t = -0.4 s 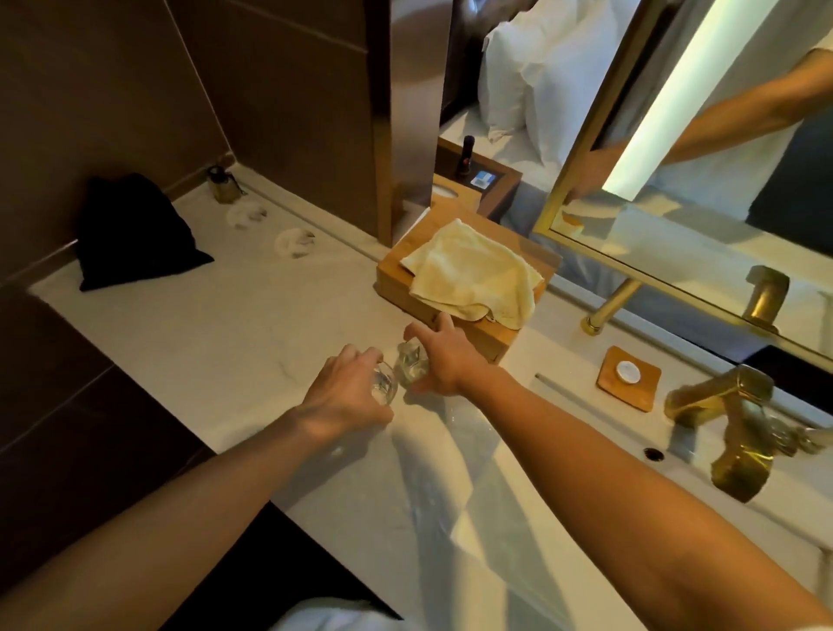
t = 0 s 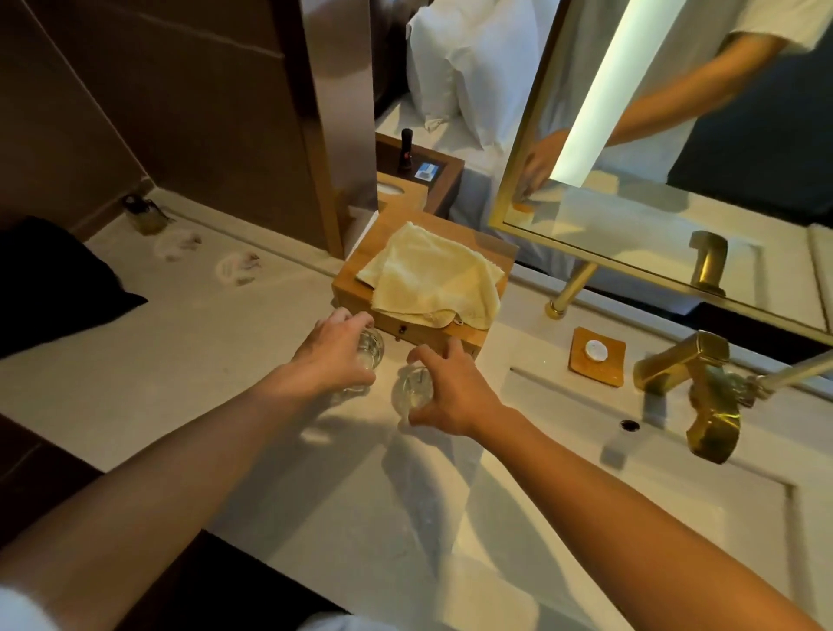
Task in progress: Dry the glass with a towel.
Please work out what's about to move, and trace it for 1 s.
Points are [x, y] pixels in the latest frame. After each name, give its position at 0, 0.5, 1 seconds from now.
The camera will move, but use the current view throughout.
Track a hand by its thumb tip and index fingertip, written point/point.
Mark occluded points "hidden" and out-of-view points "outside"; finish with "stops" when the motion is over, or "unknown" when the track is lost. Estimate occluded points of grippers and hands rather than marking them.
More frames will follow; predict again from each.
clear drinking glass: [363, 351] [380, 339] [377, 343]
clear drinking glass: [415, 390] [412, 363] [410, 358]
left hand: [377, 376]/[371, 321] [386, 363]/[395, 316] [383, 360]/[394, 314]
right hand: [401, 422]/[410, 358] [399, 388]/[409, 331] [397, 375]/[428, 329]

